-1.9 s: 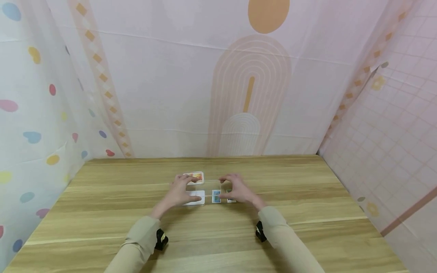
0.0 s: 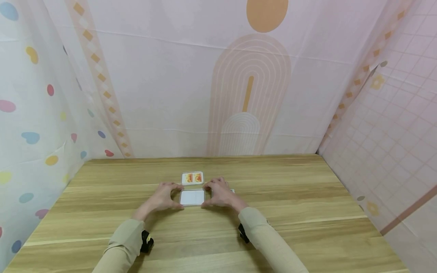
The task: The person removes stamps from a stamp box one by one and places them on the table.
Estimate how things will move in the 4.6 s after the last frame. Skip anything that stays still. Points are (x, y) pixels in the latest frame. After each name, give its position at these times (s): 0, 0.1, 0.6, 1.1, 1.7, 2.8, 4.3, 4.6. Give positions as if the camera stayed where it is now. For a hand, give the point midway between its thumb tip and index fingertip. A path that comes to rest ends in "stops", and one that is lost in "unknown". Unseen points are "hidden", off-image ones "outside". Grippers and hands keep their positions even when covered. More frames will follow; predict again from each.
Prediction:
left hand: (175, 198) (175, 198) (175, 198) (175, 198) (175, 191) (173, 180) stops
right hand: (192, 196) (192, 196) (192, 197) (192, 197) (192, 194) (192, 181) (190, 177) (190, 177)

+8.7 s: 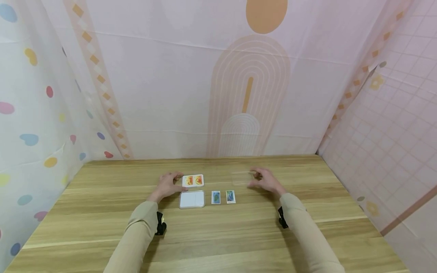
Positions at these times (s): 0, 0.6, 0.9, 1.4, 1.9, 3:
right hand: (239, 177) (241, 178) (242, 178) (241, 178) (241, 178) (212, 172)

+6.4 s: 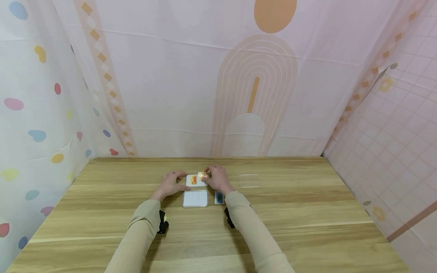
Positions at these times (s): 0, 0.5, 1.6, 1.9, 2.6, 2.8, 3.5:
orange and yellow stamp: (202, 177) (203, 177) (208, 173) (214, 175) (229, 178) (231, 180) (231, 182)
right hand: (194, 175) (195, 173) (200, 169) (207, 170) (221, 174) stops

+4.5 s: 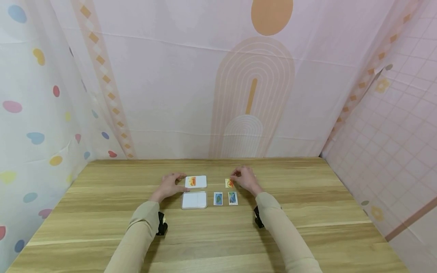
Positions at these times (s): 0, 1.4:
right hand: (221, 176) (188, 178)

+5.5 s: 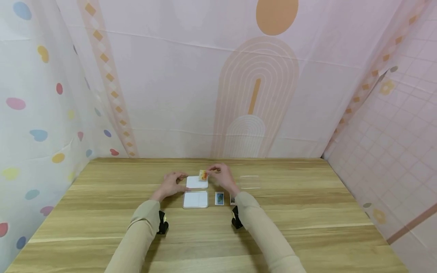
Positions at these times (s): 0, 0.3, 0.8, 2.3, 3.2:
orange and yellow stamp: (203, 175) (209, 176) (218, 178) (219, 182) (219, 183)
left hand: (180, 182) (180, 182) (180, 182) (180, 182) (190, 173)
right hand: (197, 171) (202, 171) (211, 174) (211, 178) (221, 173)

